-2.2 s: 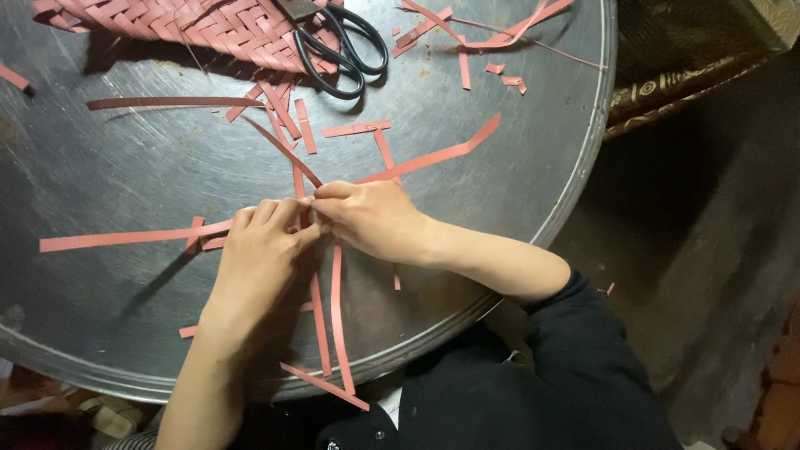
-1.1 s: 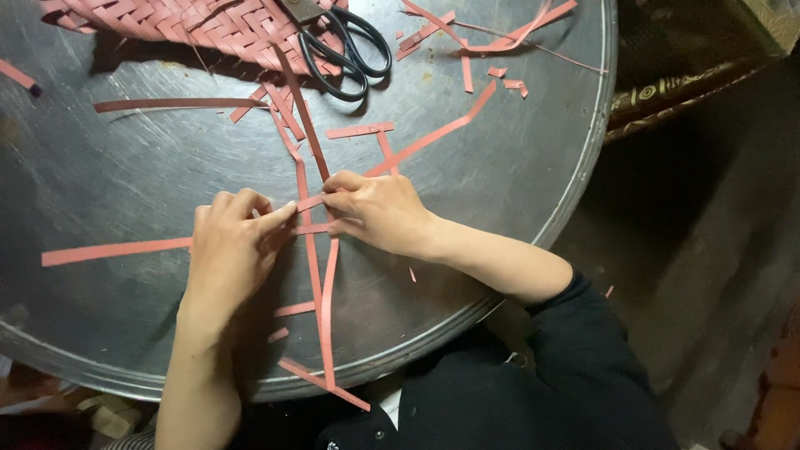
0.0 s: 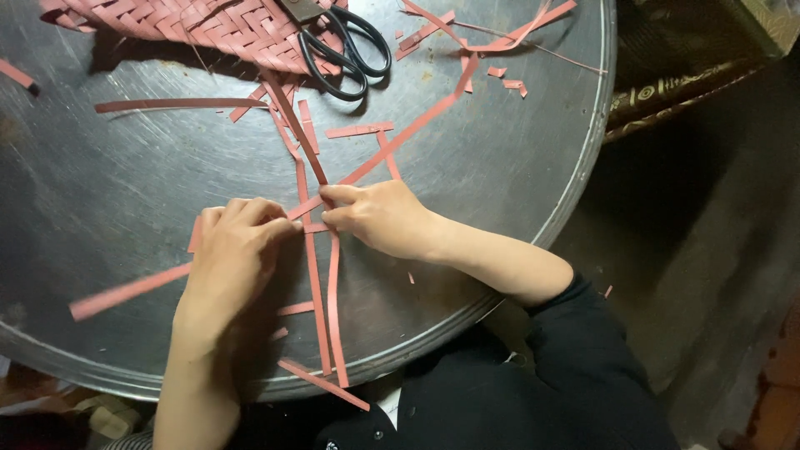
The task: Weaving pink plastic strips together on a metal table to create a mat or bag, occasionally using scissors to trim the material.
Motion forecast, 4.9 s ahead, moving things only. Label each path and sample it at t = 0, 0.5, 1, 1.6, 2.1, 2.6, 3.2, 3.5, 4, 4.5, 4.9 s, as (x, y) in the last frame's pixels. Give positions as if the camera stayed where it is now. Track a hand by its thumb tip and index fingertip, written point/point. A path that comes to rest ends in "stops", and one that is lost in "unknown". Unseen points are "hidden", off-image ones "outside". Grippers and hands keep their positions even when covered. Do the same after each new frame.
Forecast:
long pink plastic strip with kinked tip: (301, 209) (306, 205) (317, 197) (329, 195) (329, 195) (331, 193) (330, 197) (331, 196) (339, 195) stops
curved pink plastic strip: (324, 184) (325, 184) (331, 189) (324, 207) (327, 208) (326, 218) (333, 192) (331, 193) (330, 203) (330, 210) (330, 210)
shorter pink plastic strip: (316, 228) (319, 226) (324, 238) (374, 234) (384, 230) (355, 207) (325, 230) (332, 226) (339, 213) (374, 231) (373, 224)
left hand: (278, 241)/(289, 242) (293, 220)/(312, 202) (292, 217)/(307, 217) (291, 224)/(308, 225) (294, 219)/(315, 214) (295, 218)/(314, 210) (312, 217)/(318, 210) (310, 210)/(322, 200) (298, 209)/(324, 200) (301, 212)/(318, 212) (302, 212)/(316, 216)
right hand: (339, 224)/(324, 220) (350, 220)/(327, 219) (349, 219)/(344, 225) (426, 228)/(389, 235) (445, 215)/(398, 226) (379, 243)/(369, 227) (337, 232)/(343, 214) (347, 232)/(342, 212) (352, 224)/(355, 213) (393, 221)/(431, 237) (389, 216)/(428, 237)

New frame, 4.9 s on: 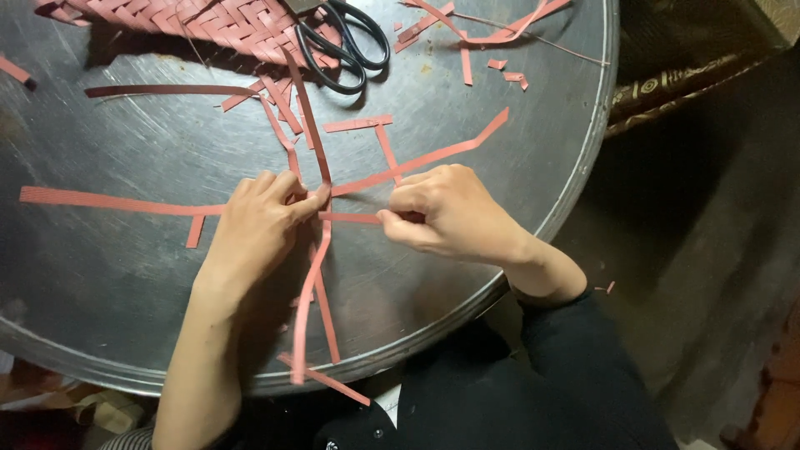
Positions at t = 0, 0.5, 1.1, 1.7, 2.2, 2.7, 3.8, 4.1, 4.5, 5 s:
long pink plastic strip with kinked tip: (338, 190) (338, 190) (337, 188) (336, 187) (336, 183) (334, 184) (313, 189) stops
curved pink plastic strip: (328, 205) (328, 207) (330, 207) (331, 204) (331, 199) (324, 183) (316, 181) stops
shorter pink plastic strip: (370, 219) (361, 227) (332, 234) (338, 217) (326, 220) hidden (322, 216) stops
left hand: (299, 207)/(314, 211) (296, 206)/(318, 209) (296, 206)/(319, 209) (302, 206)/(315, 210) (299, 209)/(318, 208) (295, 204)/(316, 202) (303, 227)/(308, 189) (306, 228)/(308, 201) (303, 224)/(307, 209) (307, 223)/(299, 193)
right hand: (386, 211)/(425, 231) (381, 214)/(417, 227) (349, 225)/(367, 225) (360, 218)/(356, 208) (340, 208)/(347, 217) (337, 237)/(311, 241) (337, 228)/(327, 192) (327, 232)/(320, 189) stops

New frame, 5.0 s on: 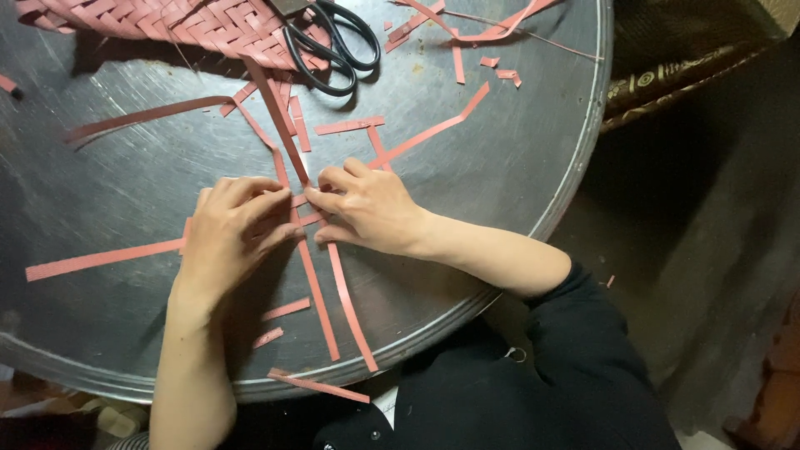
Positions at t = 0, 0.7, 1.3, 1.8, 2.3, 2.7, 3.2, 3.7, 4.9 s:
left hand: (298, 231)/(289, 201) (296, 230)/(291, 201) (301, 237)/(292, 200) (301, 237)/(297, 201) (297, 235)/(296, 226) (298, 237)/(293, 213) (297, 232)/(295, 217) (297, 237)/(292, 222) (301, 237)/(298, 208)
right hand: (315, 238)/(313, 198) (320, 212)/(318, 207) (320, 224)/(313, 207) (320, 224)/(314, 208) (316, 225)/(306, 205) (319, 227)/(308, 205) (319, 235)/(309, 202) (321, 229)/(310, 208) (314, 232)/(308, 201)

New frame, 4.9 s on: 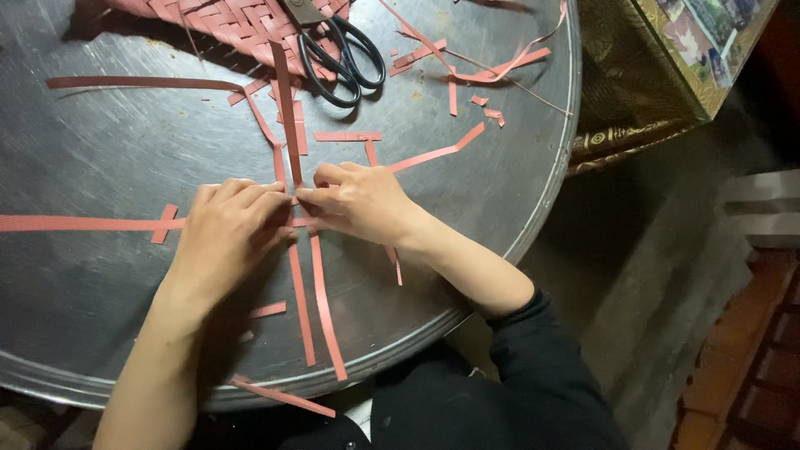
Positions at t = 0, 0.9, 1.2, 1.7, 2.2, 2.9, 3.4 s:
long pink plastic strip with kinked tip: (294, 200) (299, 202) (301, 202) (305, 202) (306, 198) (310, 195) (315, 195)
left hand: (287, 234)/(288, 204) (273, 226)/(294, 206) (278, 225)/(295, 206) (280, 234)/(291, 215) (284, 234)/(301, 210) (282, 236)/(301, 209) (289, 237)/(306, 211)
right hand: (304, 229)/(301, 198) (308, 229)/(302, 195) (311, 228)/(307, 191) (308, 237)/(306, 196) (329, 229)/(321, 202) (326, 225)/(328, 225) (322, 235)/(324, 227)

